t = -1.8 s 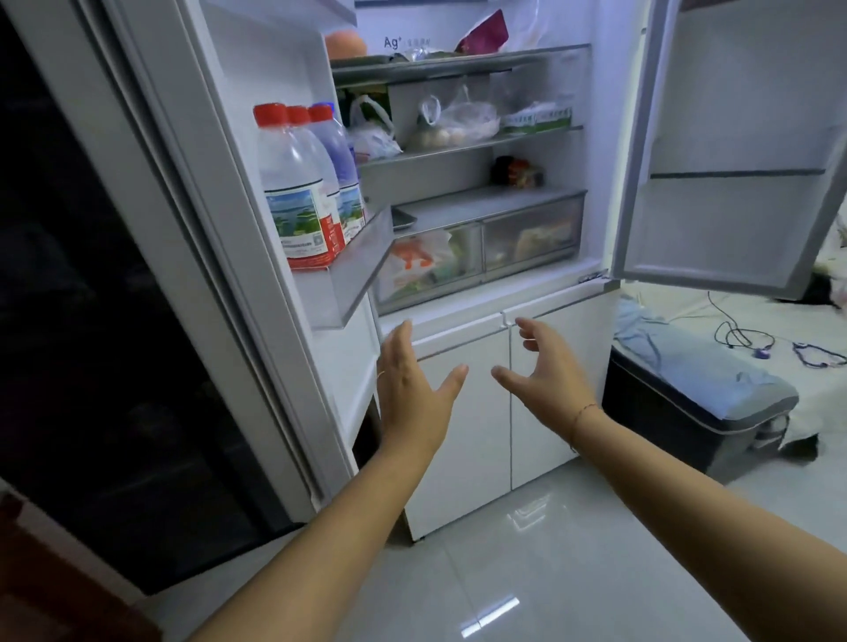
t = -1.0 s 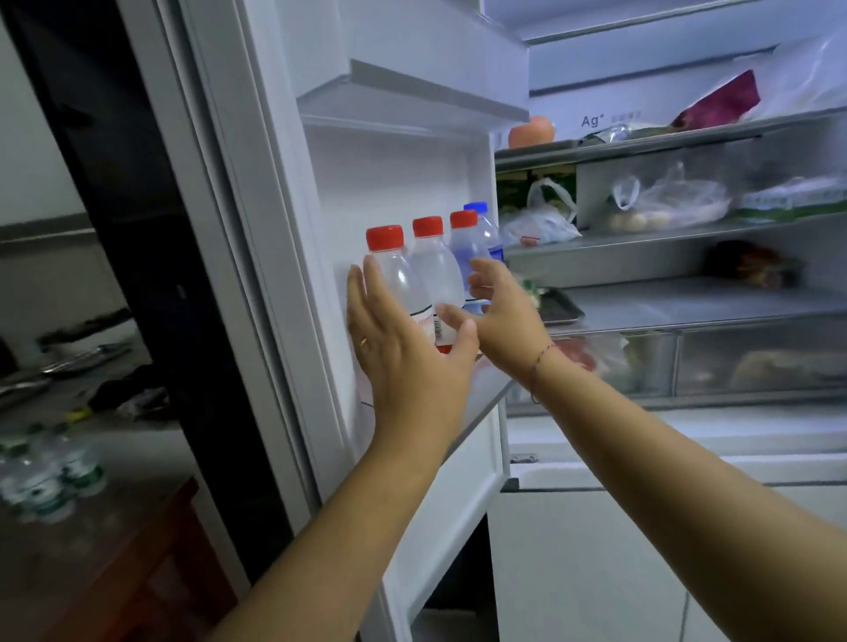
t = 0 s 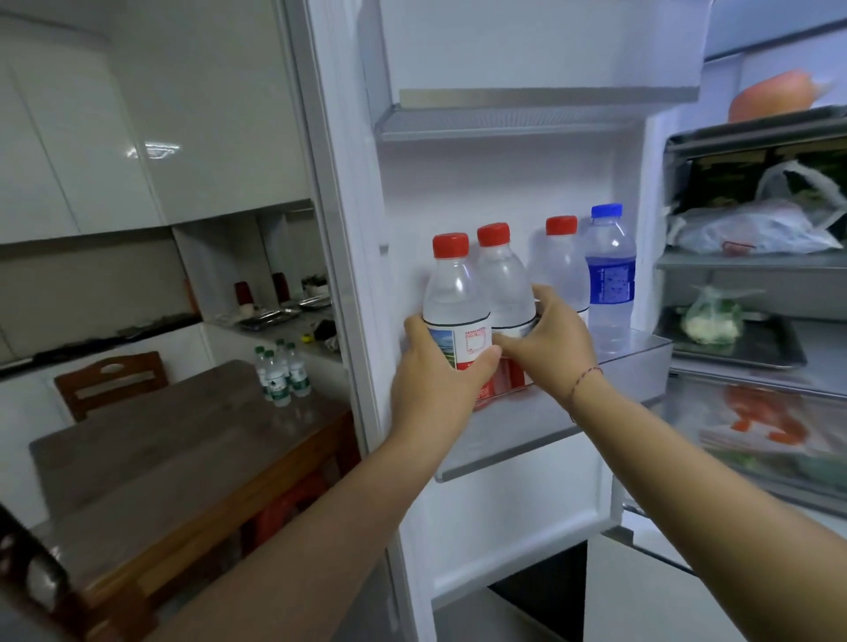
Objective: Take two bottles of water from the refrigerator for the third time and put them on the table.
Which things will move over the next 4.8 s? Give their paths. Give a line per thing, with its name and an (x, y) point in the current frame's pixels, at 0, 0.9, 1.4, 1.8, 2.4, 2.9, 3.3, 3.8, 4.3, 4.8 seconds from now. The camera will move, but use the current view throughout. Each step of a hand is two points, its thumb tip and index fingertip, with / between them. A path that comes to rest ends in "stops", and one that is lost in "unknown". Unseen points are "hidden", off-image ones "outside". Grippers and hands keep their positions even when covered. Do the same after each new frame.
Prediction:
red-capped water bottle: (459, 338) (369, 353) (100, 488) (45, 529) (135, 469) (204, 410) (240, 397) (271, 383) (289, 378) (290, 376)
red-capped water bottle: (507, 311) (509, 286) (206, 457) (167, 495) (200, 444) (255, 395) (284, 387) (304, 373) (310, 371) (311, 371)
left hand: (499, 342)/(441, 313) (427, 357)/(369, 308) (145, 480)/(87, 436) (82, 525)/(57, 491) (153, 465)/(134, 448) (217, 409)/(206, 401) (249, 398)/(244, 394) (278, 385)/(272, 377) (295, 375)/(285, 371) (300, 374)/(287, 366)
right hand: (473, 327)/(507, 290) (470, 309)/(515, 233) (157, 495)/(207, 404) (119, 510)/(171, 455) (174, 450)/(202, 420) (237, 398)/(258, 376) (270, 388)/(286, 374) (293, 373)/(308, 362) stops

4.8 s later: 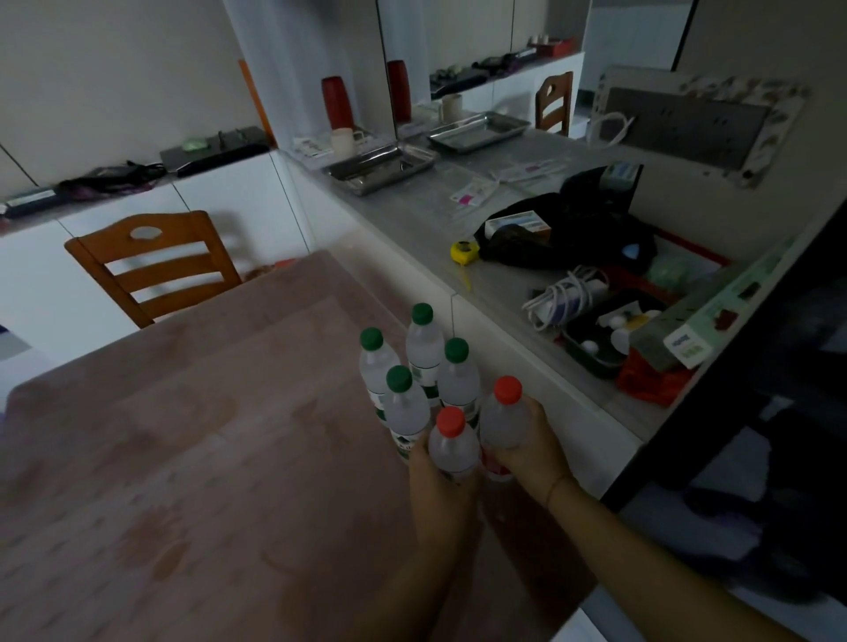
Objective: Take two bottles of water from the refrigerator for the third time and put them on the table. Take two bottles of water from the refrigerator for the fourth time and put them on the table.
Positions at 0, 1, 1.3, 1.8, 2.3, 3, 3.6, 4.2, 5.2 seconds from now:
left hand: (482, 463)/(447, 426) outside outside unknown
right hand: (478, 447)/(498, 404) outside outside unknown

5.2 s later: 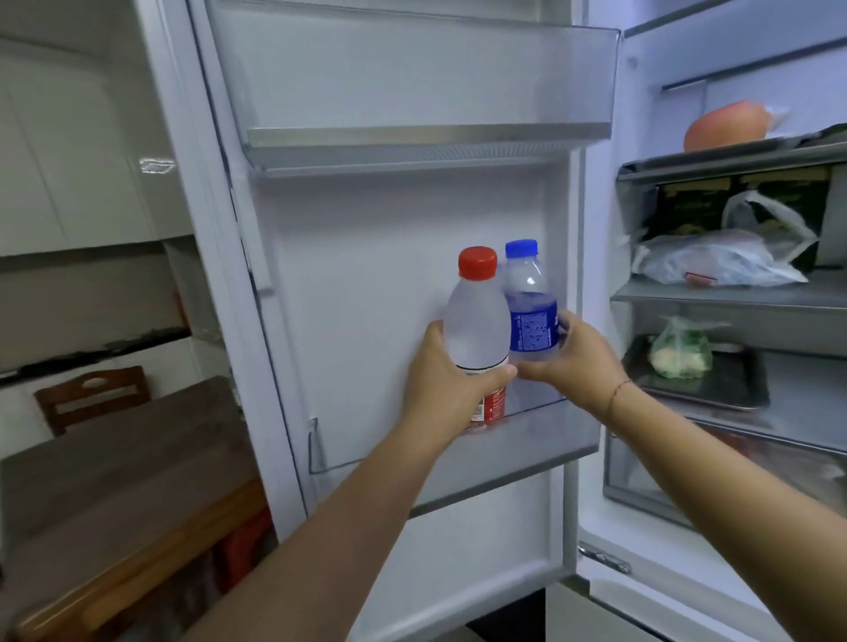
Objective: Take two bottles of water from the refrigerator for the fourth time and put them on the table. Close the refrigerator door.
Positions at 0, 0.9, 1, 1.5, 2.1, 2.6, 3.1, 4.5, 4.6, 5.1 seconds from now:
red-capped water bottle: (478, 342) (26, 486) outside outside (78, 497) (154, 435) (226, 412) (275, 403) stops
blue-capped water bottle: (529, 324) (189, 408) (96, 474) outside (183, 449) (228, 415) (274, 395) (297, 396) stops
left hand: (518, 366)/(471, 326) (52, 534)/(16, 449) outside outside (98, 491)/(91, 481) (171, 429)/(163, 425) (237, 412)/(227, 407) (284, 412)/(270, 405) (281, 409)/(270, 411) (275, 432)/(278, 431)
right hand: (505, 366)/(527, 320) (131, 472)/(209, 363) (27, 544)/(123, 429) outside/(22, 546) (160, 468)/(192, 438) (214, 426)/(238, 406) (263, 404)/(279, 392) (293, 407)/(305, 394) (293, 406)/(313, 389) (300, 424)/(325, 411)

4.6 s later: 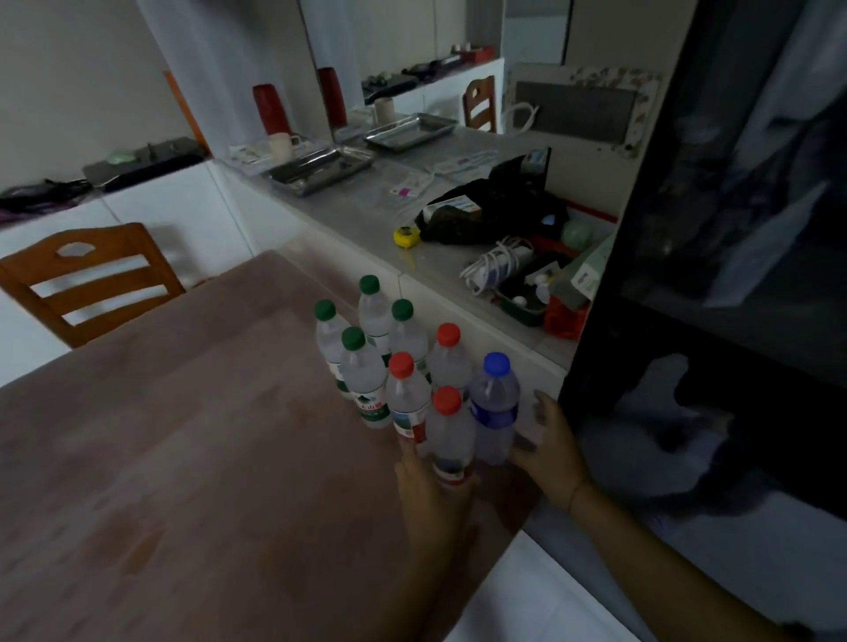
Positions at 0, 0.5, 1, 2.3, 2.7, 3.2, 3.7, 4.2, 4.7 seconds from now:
left hand: (472, 466)/(430, 442) outside/(508, 587) outside unknown
right hand: (498, 451)/(531, 394) outside/(725, 634) unknown

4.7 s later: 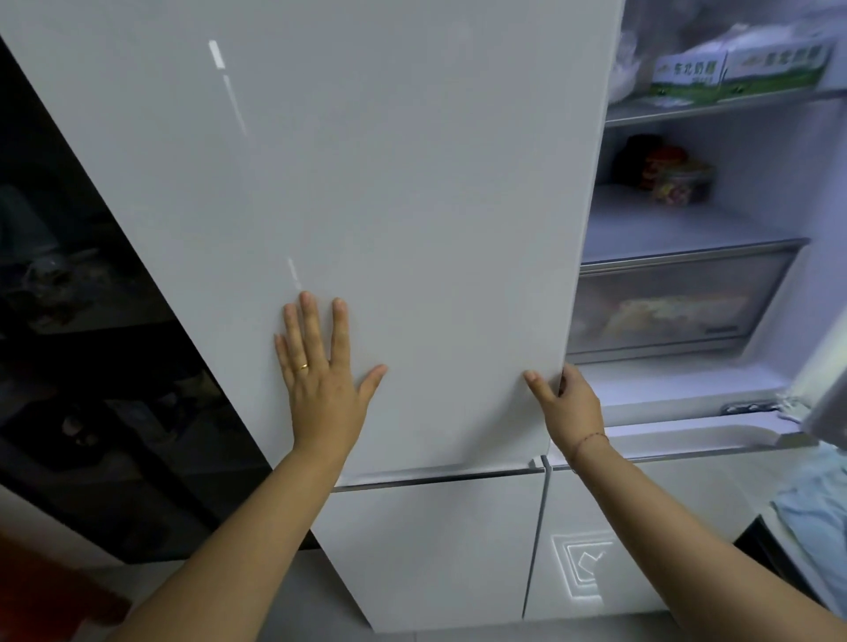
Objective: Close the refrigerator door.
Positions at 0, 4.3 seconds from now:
left refrigerator door: (371, 218) (329, 146)

